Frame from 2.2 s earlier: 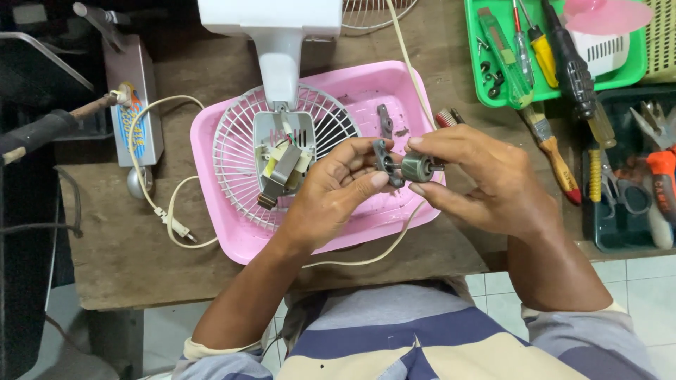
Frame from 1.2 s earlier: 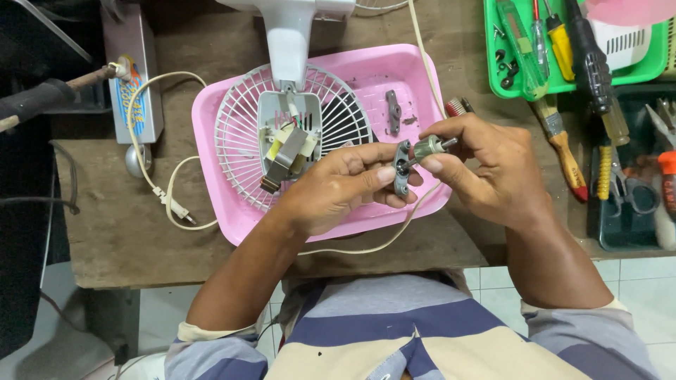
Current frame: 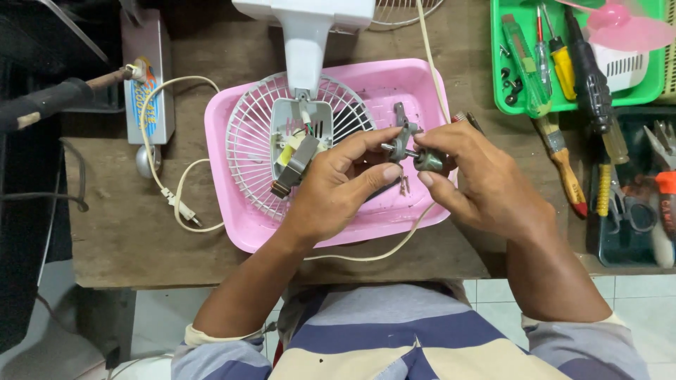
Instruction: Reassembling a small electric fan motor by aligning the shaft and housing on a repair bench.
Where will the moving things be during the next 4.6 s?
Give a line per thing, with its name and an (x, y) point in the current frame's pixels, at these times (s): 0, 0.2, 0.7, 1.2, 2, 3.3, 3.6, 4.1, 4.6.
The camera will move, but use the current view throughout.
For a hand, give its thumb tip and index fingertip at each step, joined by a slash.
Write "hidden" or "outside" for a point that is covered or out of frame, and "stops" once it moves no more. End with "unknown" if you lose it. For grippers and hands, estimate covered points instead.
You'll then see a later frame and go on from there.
green metal motor rotor with shaft: (429, 160) (427, 162) (434, 180) (439, 186) (439, 186) (422, 168) stops
grey metal bearing bracket: (400, 146) (398, 146) (405, 164) (409, 168) (417, 178) (399, 153) (399, 150) (405, 167) (403, 172)
left hand: (398, 171)/(402, 130) (396, 171)/(398, 136) (400, 188)/(408, 156) (403, 189)/(406, 159) (408, 197)/(414, 170) (397, 178)/(401, 149) (392, 174)/(396, 141) (392, 172)/(401, 160) (394, 173)/(400, 175)
right hand: (424, 175)/(421, 138) (424, 175)/(418, 138) (414, 193)/(427, 162) (423, 185)/(431, 170) (423, 192)/(427, 172) (422, 174)/(409, 132) (425, 175)/(434, 139) (436, 163)/(432, 148) (441, 173)/(431, 153)

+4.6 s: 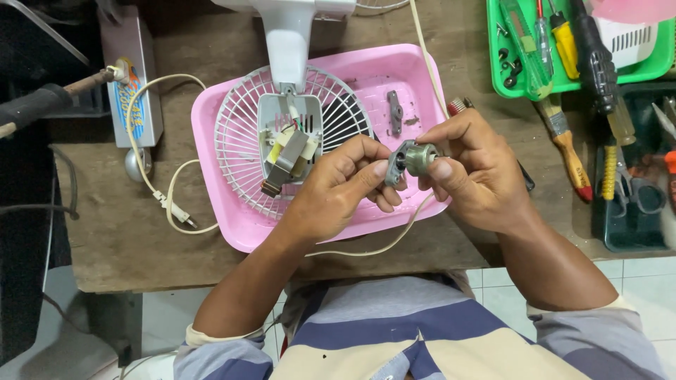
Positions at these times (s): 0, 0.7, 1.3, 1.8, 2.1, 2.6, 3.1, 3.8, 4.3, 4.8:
left hand: (388, 166)/(395, 167) (389, 168)/(396, 179) (388, 167)/(394, 182) (392, 172)/(402, 150) (388, 167)/(404, 153) (388, 167)/(406, 156) (388, 169)/(407, 148) (382, 158)/(405, 148) (396, 174)/(403, 163) (397, 175)/(407, 176)
right hand: (436, 164)/(426, 142) (433, 157)/(430, 152) (427, 165)/(414, 142) (419, 160)/(405, 144) (416, 162)/(406, 143) (421, 174)/(412, 145) (426, 176)/(409, 161) (420, 166)/(425, 138) (417, 160)/(422, 141) (426, 154)/(432, 156)

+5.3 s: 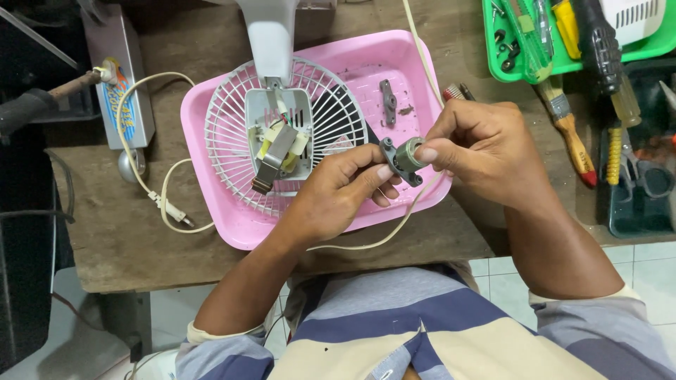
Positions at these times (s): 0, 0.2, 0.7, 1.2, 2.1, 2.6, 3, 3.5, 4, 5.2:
green metal motor rotor with shaft: (411, 154) (411, 154) (409, 143) (398, 140) (392, 139) (393, 139) (385, 129) (397, 141) (395, 132) (398, 147)
grey metal bearing bracket: (397, 164) (397, 164) (390, 152) (374, 148) (369, 145) (374, 152) (372, 146) (377, 154) (379, 151) (383, 166)
clear and red tester screwdriver: (544, 19) (544, 19) (544, 19) (544, 19) outside (534, 59) (556, 105) (518, 179) (493, 201) (517, 195)
left hand: (390, 169)/(400, 177) (390, 169)/(399, 179) (396, 180)/(402, 130) (379, 164)/(399, 141) (362, 156)/(395, 143) (367, 159)/(395, 137) (364, 155)/(390, 136) (377, 170)/(382, 135) (377, 163)/(387, 149) (373, 174)/(391, 172)
right hand: (416, 149)/(432, 155) (417, 148)/(432, 154) (421, 129)/(438, 154) (464, 89)/(457, 99) outside/(588, 3) (541, 34)/(527, 16) (559, 126)/(510, 102) (490, 173)/(486, 157) (470, 197)/(460, 173) (498, 199)/(480, 176)

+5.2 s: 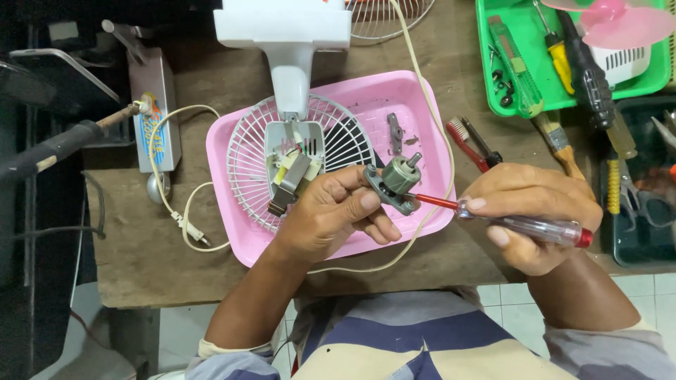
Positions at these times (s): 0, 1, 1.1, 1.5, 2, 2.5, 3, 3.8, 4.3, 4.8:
green metal motor rotor with shaft: (400, 174) (401, 180) (400, 176) (418, 188) (417, 197) (411, 200) (419, 206) (419, 221) (418, 231) (417, 225)
grey metal bearing bracket: (387, 191) (388, 195) (386, 189) (391, 189) (397, 183) (396, 183) (404, 188) (406, 201) (409, 212) (405, 204)
clear and red tester screwdriver: (507, 220) (516, 178) (542, 165) (466, 172) (449, 204) (501, 221) (531, 164) (499, 207) (493, 190) (496, 192)
left hand: (377, 198)/(394, 197) (377, 207)/(396, 191) (376, 202)/(392, 176) (395, 206)/(406, 174) (390, 196)/(403, 170) (390, 194)/(401, 174) (398, 210)/(407, 185) (400, 223)/(417, 194) (402, 230)/(421, 206) (398, 225)/(413, 196)
right hand: (492, 223)/(475, 202) (511, 184)/(482, 170) (546, 166)/(509, 164) (455, 196)/(435, 166) (417, 218)/(423, 177) (468, 212)/(450, 181) (488, 172)/(492, 151) (460, 212)/(460, 203) (462, 205)/(456, 199) (464, 203)/(457, 195)

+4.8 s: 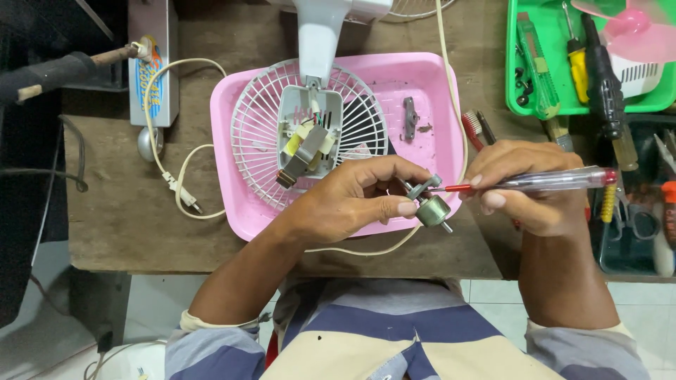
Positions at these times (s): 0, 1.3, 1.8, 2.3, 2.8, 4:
green metal motor rotor with shaft: (433, 211) (443, 172) (438, 169) (439, 171) (451, 167) (443, 177)
grey metal bearing bracket: (424, 188) (420, 176) (420, 174) (412, 173) (420, 170) (417, 165)
clear and red tester screwdriver: (528, 183) (479, 180) (465, 174) (466, 178) (479, 175) (500, 191)
left hand: (415, 209)/(431, 182) (414, 188)/(424, 159) (409, 174)/(423, 172) (406, 174)/(420, 172) (406, 170)/(426, 163) (407, 163)/(417, 154)
right hand: (482, 193)/(475, 185) (436, 191)/(438, 155) (433, 188)/(433, 151) (432, 186)/(436, 154) (445, 186)/(446, 148) (456, 196)/(451, 155)

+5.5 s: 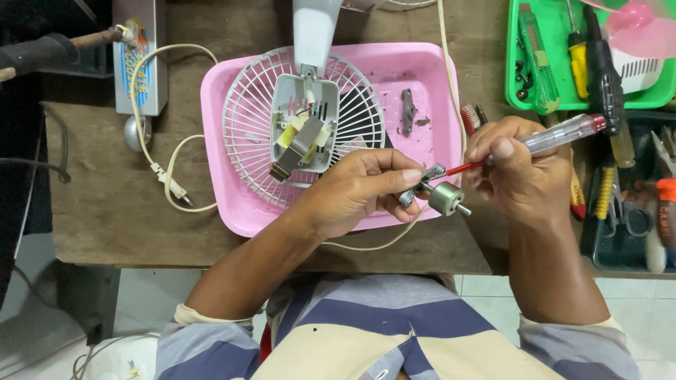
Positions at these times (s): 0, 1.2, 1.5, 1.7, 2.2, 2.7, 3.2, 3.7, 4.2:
green metal motor rotor with shaft: (446, 198) (431, 151) (432, 154) (432, 154) (432, 156) (431, 159) (430, 164) (441, 167) (443, 168)
grey metal bearing bracket: (420, 184) (410, 170) (410, 172) (410, 172) (410, 174) (410, 177) (410, 180) (416, 169) (418, 168)
clear and red tester screwdriver: (530, 145) (552, 210) (507, 210) (505, 208) (505, 210) (520, 207) (522, 202) (481, 189) (479, 183)
left hand: (416, 178)/(423, 182) (401, 159)/(410, 156) (404, 162)/(413, 159) (403, 161)/(414, 159) (404, 162)/(413, 160) (405, 166)/(418, 167) (406, 167)/(421, 169) (408, 165)/(414, 162) (408, 169)/(414, 162)
right hand: (497, 138)/(476, 157) (488, 218)/(508, 193) (452, 212)/(461, 191) (450, 206)/(456, 187) (448, 208)/(454, 187) (459, 200)/(465, 186) (457, 195)/(467, 183) (447, 191)/(456, 144) (475, 176)/(451, 149)

